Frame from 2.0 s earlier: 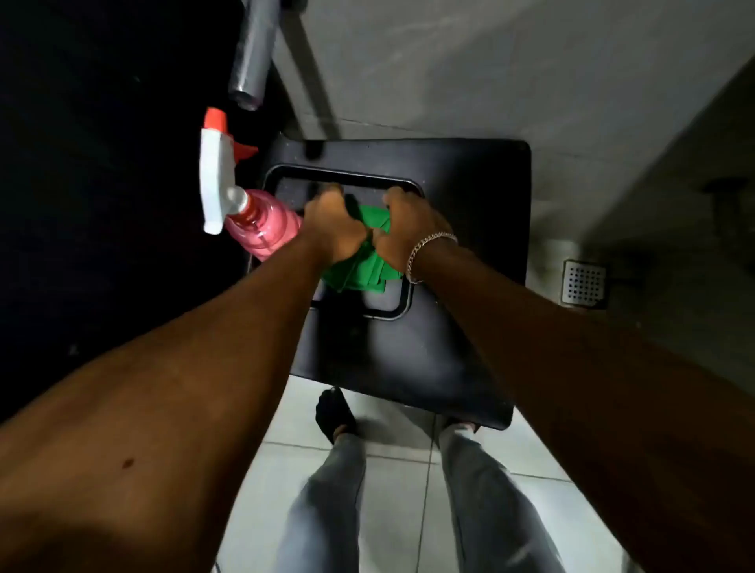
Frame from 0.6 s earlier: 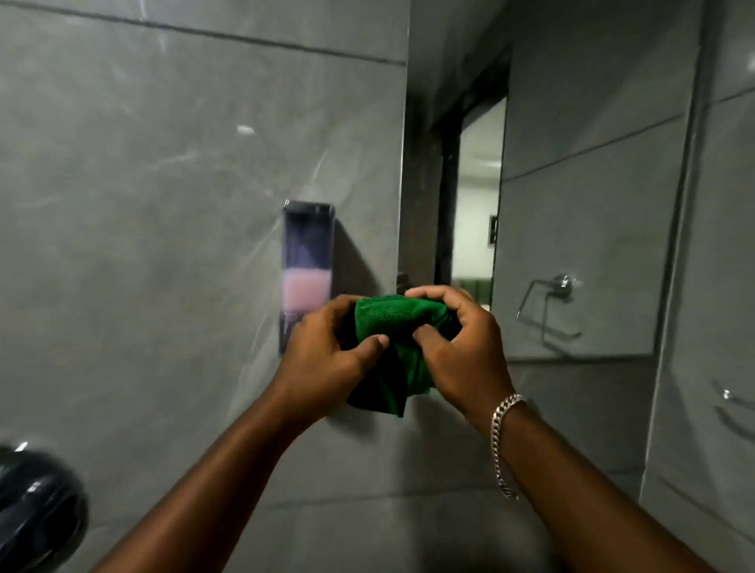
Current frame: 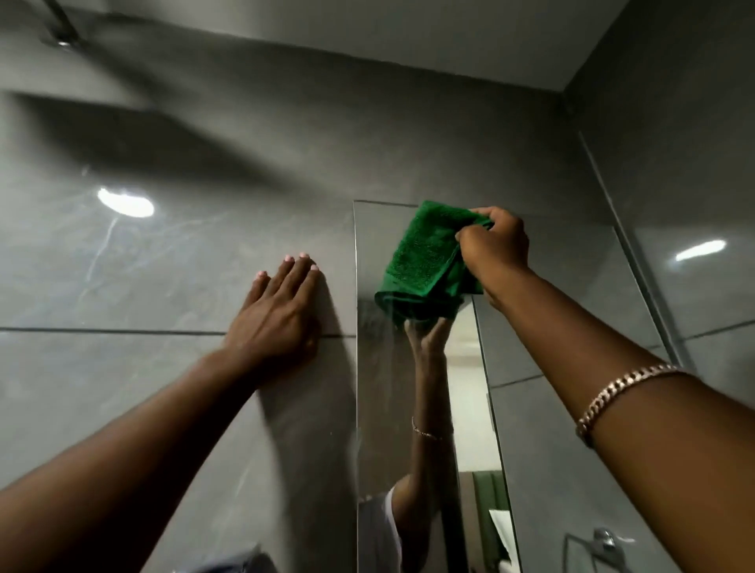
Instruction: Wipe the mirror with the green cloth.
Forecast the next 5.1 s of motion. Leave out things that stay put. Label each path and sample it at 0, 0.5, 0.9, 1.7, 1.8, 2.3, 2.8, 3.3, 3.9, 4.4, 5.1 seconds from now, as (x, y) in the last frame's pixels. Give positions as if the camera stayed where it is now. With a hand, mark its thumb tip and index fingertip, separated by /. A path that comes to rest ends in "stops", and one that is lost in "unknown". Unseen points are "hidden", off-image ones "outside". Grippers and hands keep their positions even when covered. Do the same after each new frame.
green cloth: (429, 260) (397, 248) (367, 238) (376, 261) (388, 245) (385, 247) (383, 301) (381, 354) (388, 364) (385, 444) (407, 477)
left hand: (319, 320)/(312, 259) (333, 267)/(307, 215) (332, 264)/(306, 214) (342, 279)/(317, 227) (345, 280)/(321, 228) (341, 292)/(321, 237) (340, 332)/(320, 273) (337, 379)/(315, 313) (348, 419)/(315, 353) (352, 484)/(317, 400) outside/(316, 497)
right hand: (467, 234)/(464, 217) (398, 229)/(408, 209) (360, 238)/(371, 197) (368, 259)/(369, 220) (382, 241)/(387, 205) (376, 246)/(383, 210) (369, 303)/(372, 260) (374, 363)/(371, 312) (372, 375)/(382, 324) (365, 464)/(374, 397) (383, 508)/(401, 444)

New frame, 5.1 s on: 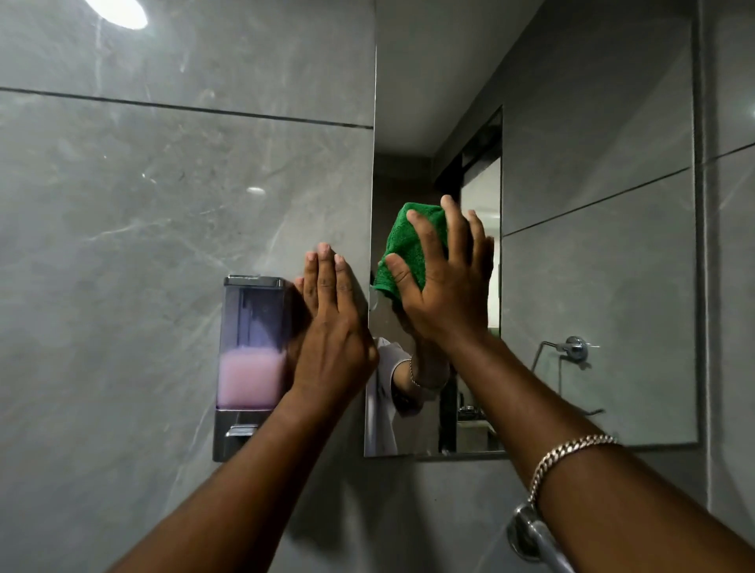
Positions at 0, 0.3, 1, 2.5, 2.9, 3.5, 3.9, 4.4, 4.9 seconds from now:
green cloth: (413, 246) (408, 277) (401, 317) (510, 428) (638, 399) (653, 247) (642, 91) (513, 9) (400, 81)
left hand: (367, 320)/(336, 253) (357, 348)/(333, 280) (376, 413)/(339, 354) (400, 408)/(372, 333) (447, 332)/(430, 259) (562, 179)/(536, 115) (542, 58)/outside outside (406, 20)/outside
right hand: (391, 265)/(410, 222) (395, 286)/(415, 241) (387, 331)/(406, 285) (500, 432)/(535, 406) (654, 386)/(702, 394) (670, 224)/(710, 234) (655, 63)/(694, 51) outside (389, 78)/(395, 30)

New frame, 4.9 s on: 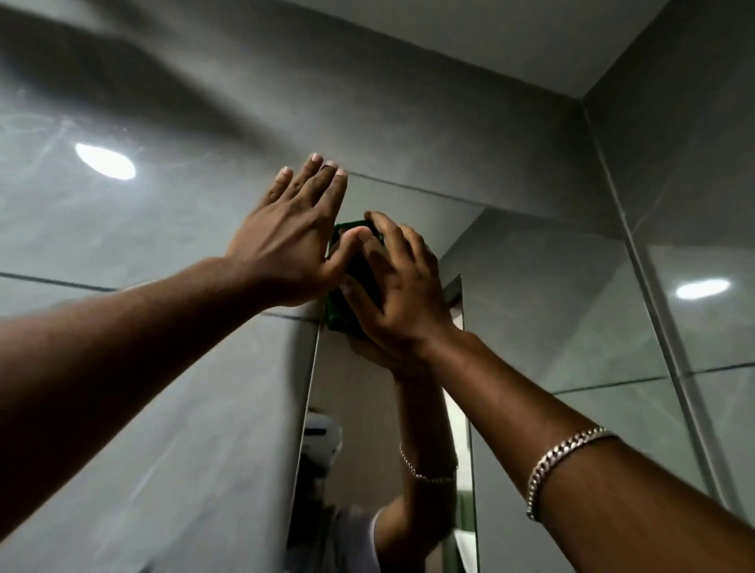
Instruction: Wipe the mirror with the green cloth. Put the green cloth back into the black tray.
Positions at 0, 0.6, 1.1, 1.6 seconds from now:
green cloth: (355, 276) outside hidden hidden
left hand: (361, 230)/(340, 165) outside/(232, 560) unknown
right hand: (343, 274)/(352, 230) outside unknown

